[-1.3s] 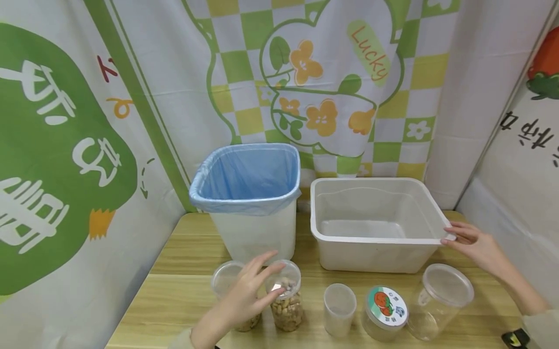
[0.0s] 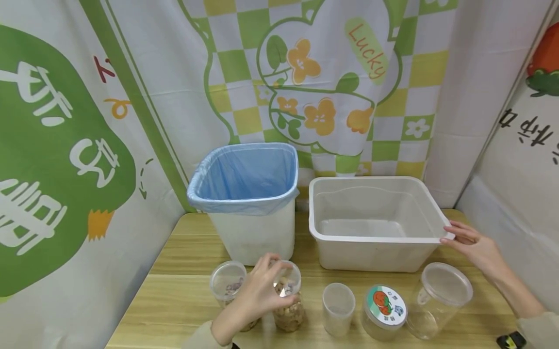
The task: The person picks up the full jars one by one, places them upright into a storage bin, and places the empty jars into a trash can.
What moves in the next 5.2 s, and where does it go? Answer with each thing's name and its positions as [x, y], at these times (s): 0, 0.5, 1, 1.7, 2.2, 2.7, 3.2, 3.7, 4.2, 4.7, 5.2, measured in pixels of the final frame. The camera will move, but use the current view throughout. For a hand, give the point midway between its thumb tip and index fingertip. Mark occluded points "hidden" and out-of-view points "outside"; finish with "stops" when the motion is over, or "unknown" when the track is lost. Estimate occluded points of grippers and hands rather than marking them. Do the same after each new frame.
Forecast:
clear jar of nuts: [286, 297] [291, 276] [298, 258] [320, 222] [334, 194] [342, 195] [346, 198] [344, 203] [340, 209] [338, 214] [335, 214]
left hand: [287, 280] [289, 257] [296, 235] [320, 192] [336, 165] [343, 168] [348, 173] [349, 181] [345, 192] [344, 201] [338, 201]

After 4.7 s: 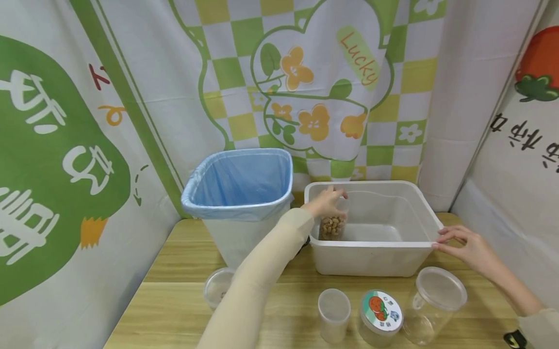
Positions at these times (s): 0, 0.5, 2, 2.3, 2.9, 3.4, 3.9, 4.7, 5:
clear jar of nuts: [218, 289] [218, 289] [218, 289] [218, 289] [218, 289] [218, 289] [218, 289] [231, 304] [231, 304]
left hand: [339, 205] [333, 206] [323, 247] [300, 257] [249, 267] [229, 276] [222, 279] [224, 284] [225, 285]

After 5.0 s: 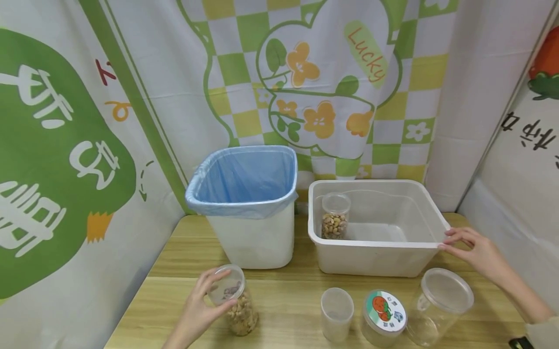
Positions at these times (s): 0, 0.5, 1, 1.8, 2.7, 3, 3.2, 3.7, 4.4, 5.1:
clear jar of nuts: [234, 301] [235, 295] [237, 288] [256, 266] [290, 239] [299, 229] [306, 220] [325, 202] [350, 186] [362, 191]
left hand: [229, 282] [226, 276] [227, 268] [252, 243] [291, 212] [301, 201] [309, 191] [328, 169] [356, 160] [369, 166]

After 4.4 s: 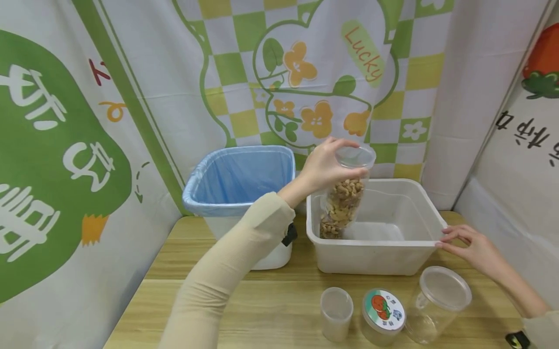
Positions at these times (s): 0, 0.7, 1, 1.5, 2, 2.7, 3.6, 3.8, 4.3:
clear jar of nuts: [348, 186] [361, 191] [366, 191] [375, 204] [370, 214] [364, 222] [361, 227] stops
left hand: [354, 160] [367, 166] [375, 165] [383, 180] [376, 197] [368, 211] [365, 218] [364, 219] [362, 213]

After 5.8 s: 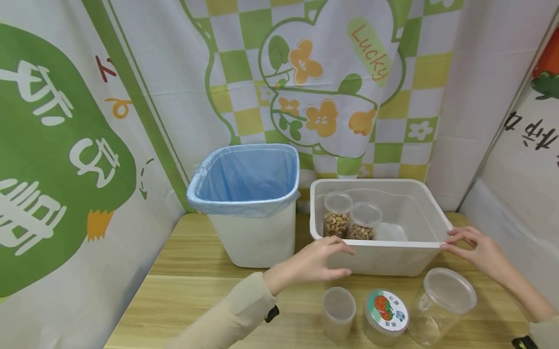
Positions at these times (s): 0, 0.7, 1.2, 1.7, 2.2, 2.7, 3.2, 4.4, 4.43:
small empty translucent jar: [338, 313] [338, 313] [338, 313] [338, 313] [338, 314] [336, 314] [329, 306] [290, 270] [288, 269]
left hand: [342, 261] [333, 289] [332, 296] [333, 304] [334, 307] [331, 305] [323, 296] [277, 259] [276, 258]

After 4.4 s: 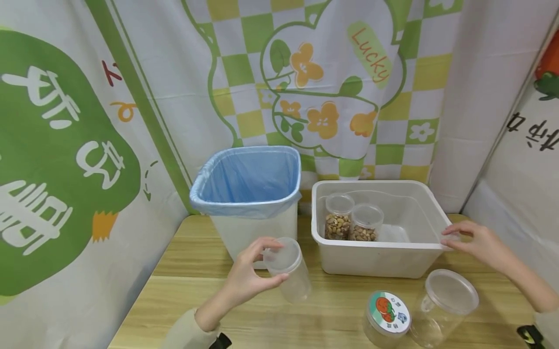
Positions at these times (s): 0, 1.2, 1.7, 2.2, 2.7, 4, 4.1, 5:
small empty translucent jar: [288, 269] [223, 210] [199, 178] [203, 161] [222, 165] hidden hidden hidden
left hand: [277, 259] [201, 195] [178, 155] [187, 139] [210, 146] [234, 168] [234, 173] [211, 197]
right hand: [431, 236] [316, 196] [285, 196] [276, 201] [276, 201] [276, 199] [277, 199] [312, 228]

